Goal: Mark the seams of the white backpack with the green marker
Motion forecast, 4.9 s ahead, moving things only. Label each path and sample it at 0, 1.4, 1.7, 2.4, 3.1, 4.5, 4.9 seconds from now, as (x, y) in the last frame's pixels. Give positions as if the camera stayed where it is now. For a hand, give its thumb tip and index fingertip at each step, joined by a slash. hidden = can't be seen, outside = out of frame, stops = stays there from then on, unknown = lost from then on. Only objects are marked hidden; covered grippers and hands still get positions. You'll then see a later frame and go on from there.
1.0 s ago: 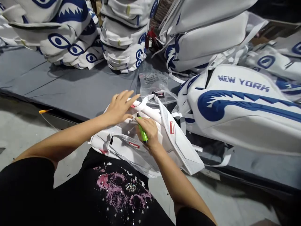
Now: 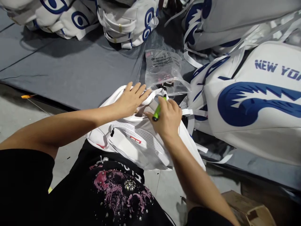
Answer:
green marker: (159, 109) (149, 118) (147, 120) (145, 118) (145, 118) (146, 118) (139, 116)
white shark-print backpack: (143, 135) (138, 128) (139, 127) (136, 125) (135, 123) (144, 127) (150, 131)
left hand: (137, 109)/(150, 90) (138, 108)/(147, 89) (137, 108)/(148, 89) (137, 104)/(146, 89) (137, 105)/(147, 88) (129, 111)/(146, 88) (123, 110)/(144, 86)
right hand: (147, 110)/(156, 100) (145, 120)/(141, 117) (144, 121)/(140, 119) (142, 118)/(137, 116) (142, 118)/(137, 116) (142, 118)/(140, 111) (136, 118)/(132, 110)

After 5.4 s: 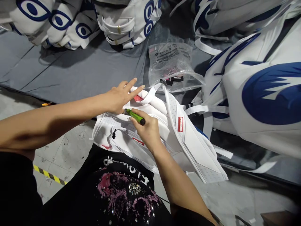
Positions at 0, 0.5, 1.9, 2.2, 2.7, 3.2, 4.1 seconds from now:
white shark-print backpack: (155, 132) (153, 129) (142, 127) stops
left hand: (122, 109)/(143, 86) (119, 104)/(143, 86) (120, 103)/(141, 87) (122, 104)/(142, 87) stops
right hand: (131, 118)/(129, 110) (133, 117)/(132, 111) (126, 111)/(128, 112) (126, 111)/(128, 111) (128, 114)/(128, 109) stops

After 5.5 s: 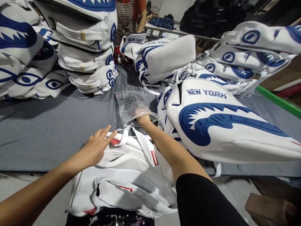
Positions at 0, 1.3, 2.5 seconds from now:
white shark-print backpack: (123, 173) (123, 195) (122, 189)
left hand: (99, 148)/(116, 132) (97, 175)/(97, 161) (88, 169)/(81, 153)

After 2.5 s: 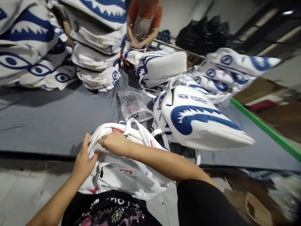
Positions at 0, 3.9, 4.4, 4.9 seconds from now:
white shark-print backpack: (127, 162) (228, 109) stops
white shark-print backpack: (99, 14) hidden (26, 25) (16, 11)
stack of white shark-print backpacks: (96, 61) hidden (63, 115) (58, 104)
right hand: (103, 144)/(102, 145) (123, 111)/(123, 108) (85, 116)/(86, 112) (87, 119)/(93, 109)

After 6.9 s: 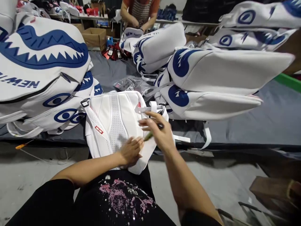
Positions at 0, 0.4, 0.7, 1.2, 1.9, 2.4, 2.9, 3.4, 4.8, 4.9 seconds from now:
green marker: (152, 132) (155, 121) (147, 123) (145, 125) (145, 123) (150, 124) (156, 129) (149, 129) stops
white shark-print backpack: (119, 129) (118, 126) (120, 125) (123, 123) (121, 122) (121, 122) (118, 121) stops
left hand: (140, 155)/(144, 146) (133, 120)/(136, 117) (140, 122)/(135, 119) (137, 104)/(130, 99) (135, 123)/(134, 117) (132, 117)/(130, 109) (134, 125)/(134, 124) stops
right hand: (147, 120)/(144, 115) (157, 122)/(157, 116) (142, 126)/(146, 119) (141, 128)/(142, 120) (142, 127)/(145, 119) (146, 125)/(150, 119) (148, 126)/(148, 125) (141, 126)/(142, 126) stops

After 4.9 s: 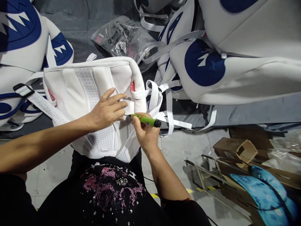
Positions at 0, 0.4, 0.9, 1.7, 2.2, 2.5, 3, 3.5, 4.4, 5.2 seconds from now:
green marker: (145, 119) (148, 114) (149, 115) (147, 133) (123, 158) (117, 150) (122, 141) (129, 127) (126, 83) (126, 83)
white shark-print backpack: (97, 108) (96, 107) (98, 105) (101, 125) (105, 166) (104, 159) (108, 140) (109, 133) (110, 126) (113, 126)
left hand: (124, 115)/(120, 115) (123, 116)/(119, 115) (124, 116)/(119, 115) (117, 113)/(115, 106) (107, 147)/(105, 139) (98, 116)/(103, 80) (105, 114)/(125, 85) (114, 106)/(129, 93) (112, 108)/(124, 80) (112, 108)/(125, 81)
right hand: (134, 116)/(134, 115) (136, 112)/(134, 116) (135, 114)/(134, 116) (137, 126)/(139, 114) (120, 148)/(108, 153) (109, 141)/(99, 143) (112, 140)/(107, 131) (123, 123)/(115, 113) (112, 101)/(116, 80) (118, 104)/(120, 80)

